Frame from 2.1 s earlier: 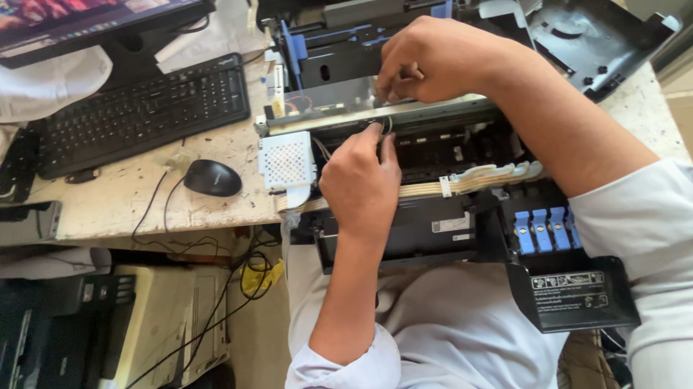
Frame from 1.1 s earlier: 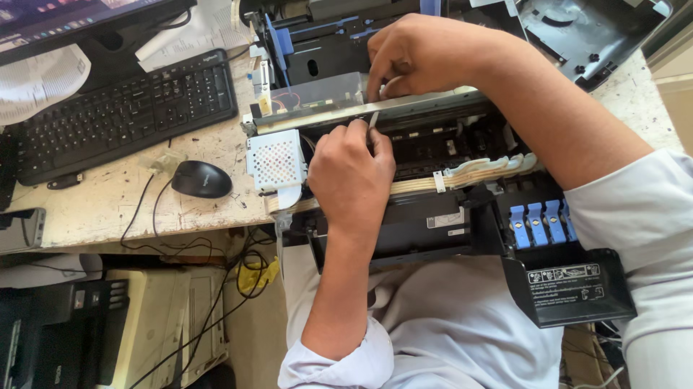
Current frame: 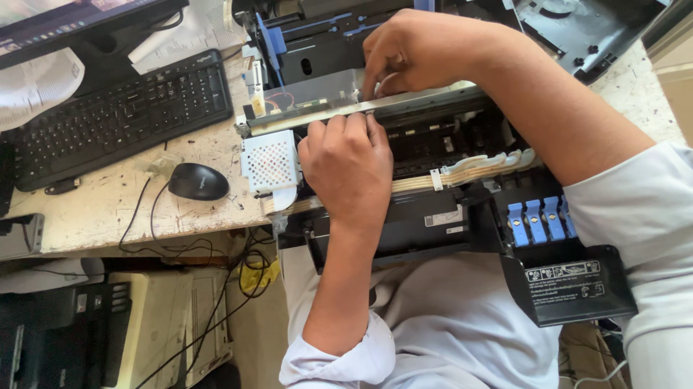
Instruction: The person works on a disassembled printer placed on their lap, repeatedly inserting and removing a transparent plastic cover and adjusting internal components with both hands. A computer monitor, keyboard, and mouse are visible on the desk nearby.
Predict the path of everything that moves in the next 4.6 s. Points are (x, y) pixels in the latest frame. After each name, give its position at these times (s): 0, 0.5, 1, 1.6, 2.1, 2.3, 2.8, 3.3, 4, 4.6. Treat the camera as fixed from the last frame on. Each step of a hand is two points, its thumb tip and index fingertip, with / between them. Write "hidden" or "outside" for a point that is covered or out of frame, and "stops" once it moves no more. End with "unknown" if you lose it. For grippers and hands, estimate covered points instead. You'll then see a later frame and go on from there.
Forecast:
white ribbon cable with blue tip: (368, 97) (372, 99) (380, 95) (383, 94) (384, 92) (384, 90) (384, 86) (384, 71) (380, 87) (376, 92)
left hand: (371, 118)/(363, 125) (366, 171)/(344, 155) (221, 179)/(161, 180) (234, 183)/(162, 178) (236, 184)/(161, 178) (225, 174)/(145, 175) (364, 156)/(337, 146) (364, 118)/(353, 98) (347, 125)/(334, 63) (364, 121)/(348, 66)
right hand: (386, 101)/(364, 98) (398, 73)/(378, 72) (398, 79)/(390, 76) (401, 80)/(391, 76) (401, 79)/(392, 75) (399, 80)/(391, 74) (396, 77)/(391, 68) (404, 53)/(399, 46) (398, 88)/(380, 83) (399, 84)/(386, 76)

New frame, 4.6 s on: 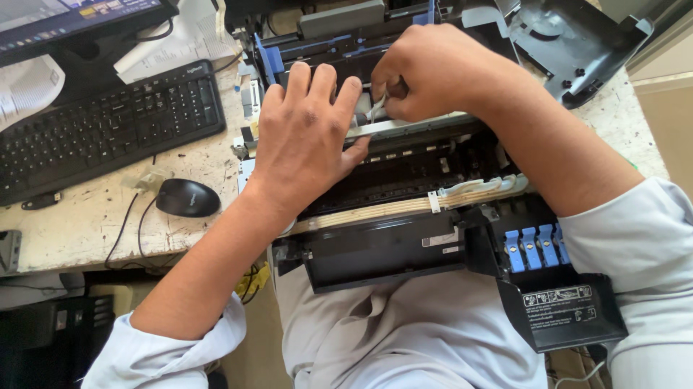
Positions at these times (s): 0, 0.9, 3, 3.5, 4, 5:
white ribbon cable with blue tip: (375, 110) (384, 112) hidden (362, 89) (364, 100) (365, 109)
left hand: (364, 141)/(351, 89) (356, 139)/(343, 77) (355, 200)/(338, 199) (417, 202)/(394, 185) (413, 199)/(392, 190) (420, 203)/(386, 193)
right hand: (399, 104)/(385, 95) (402, 106)/(392, 96) (376, 130)/(382, 107) (385, 125)/(386, 116) (385, 132)/(387, 121) (398, 127)/(381, 110)

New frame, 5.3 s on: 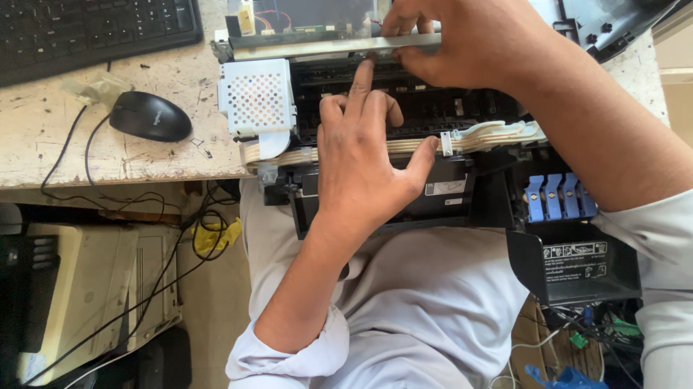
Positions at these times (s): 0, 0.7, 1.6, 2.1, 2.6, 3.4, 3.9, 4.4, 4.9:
white ribbon cable with blue tip: (374, 24) (368, 23) hidden hidden outside (380, 4) (387, 10) outside outside
left hand: (431, 147)/(392, 125) (427, 143)/(395, 125) (413, 135)/(378, 119) (358, 195)/(334, 196) (194, 72)/(184, 63) (172, 72)/(206, 51) (175, 74)/(209, 54) (176, 72)/(211, 56) (176, 72)/(213, 59)
right hand: (407, 54)/(395, 25) (389, 57)/(393, 31) unknown

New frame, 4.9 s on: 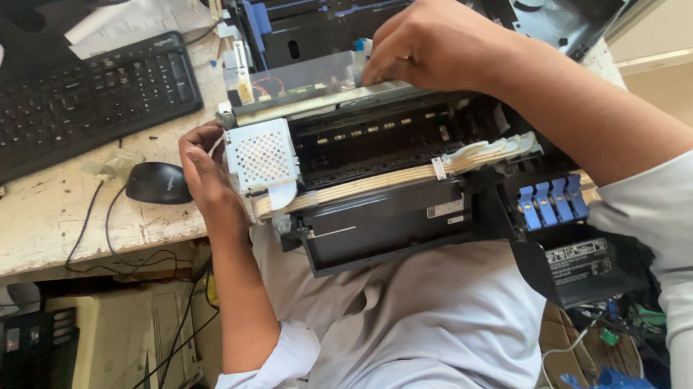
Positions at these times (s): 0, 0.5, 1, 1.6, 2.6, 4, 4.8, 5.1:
print head carriage with white perforated cover: (261, 156) (261, 156) (261, 156) (261, 156) (261, 156) (386, 132) (393, 147) (298, 166)
white ribbon cable with blue tip: (364, 59) (358, 52) (362, 50) (372, 48) (369, 48) (376, 55) stops
left hand: (186, 150)/(215, 130) (272, 203)/(283, 155) (315, 197)/(289, 157) (340, 107)/(361, 83) (336, 113)/(351, 77) (344, 164)/(343, 167) (379, 131)/(413, 138) (292, 158)/(320, 163)
right hand: (381, 76)/(365, 77) (386, 72)/(365, 75) (388, 74)/(368, 75) (384, 78)/(371, 74) (384, 74)/(369, 75) (389, 40)/(393, 30) (484, 65)/(481, 57) (485, 57)/(484, 49)

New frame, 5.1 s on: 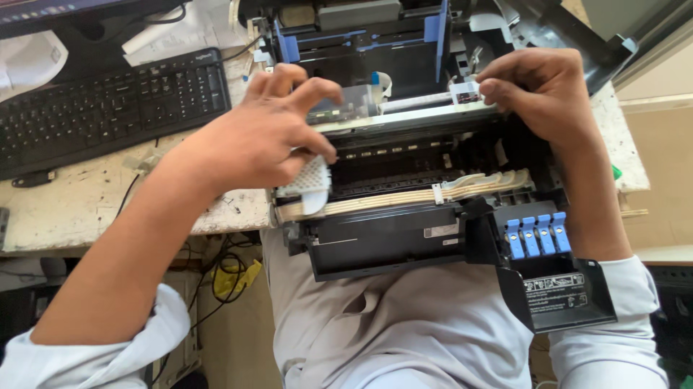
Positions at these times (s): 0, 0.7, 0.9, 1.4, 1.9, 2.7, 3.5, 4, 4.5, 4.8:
print head carriage with white perforated cover: (303, 171) (275, 170) (283, 168) (451, 148) (462, 147) (306, 168) (308, 168) (283, 169) (278, 169) (278, 172)
white ribbon cable with blue tip: (383, 83) (383, 83) (383, 83) (383, 83) (383, 83) (383, 83) (371, 82) stops
left hand: (300, 162)/(324, 169) (233, 165)/(284, 156) (238, 152)/(301, 158) (408, 133)/(467, 132) (415, 141)/(480, 132) (306, 154)/(336, 131) (337, 173)/(335, 155) (308, 172)/(303, 166) (301, 176)/(307, 166) (340, 154)/(348, 128)
right hand: (484, 85)/(484, 77) (487, 73)/(489, 74) (487, 74)/(488, 75) (520, 48)/(513, 45) (541, 40)/(534, 29) (477, 78)/(474, 71) (394, 111)/(372, 114) (392, 112)/(371, 113) stops

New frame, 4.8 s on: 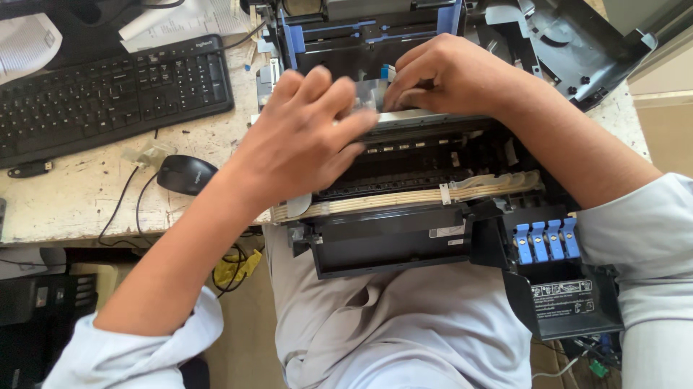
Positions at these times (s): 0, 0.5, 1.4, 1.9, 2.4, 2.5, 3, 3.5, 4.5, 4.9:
print head carriage with white perforated cover: (287, 173) (287, 173) (287, 173) (284, 162) (286, 164) (292, 166) (325, 161) (322, 162) (286, 165) (281, 167)
left hand: (354, 150)/(364, 123) (373, 124)/(389, 90) (248, 131)/(232, 146) (322, 160)/(258, 171) (319, 159)/(260, 175) (324, 159)/(266, 175) (321, 169)/(291, 183) (272, 196)/(279, 180) (305, 181)/(314, 161) (251, 172)/(240, 162)
right hand: (403, 105)/(390, 103) (405, 105)/(395, 97) (403, 105)/(400, 99) (405, 129)/(411, 108) (406, 132)/(413, 107) (406, 129)/(413, 107) stops

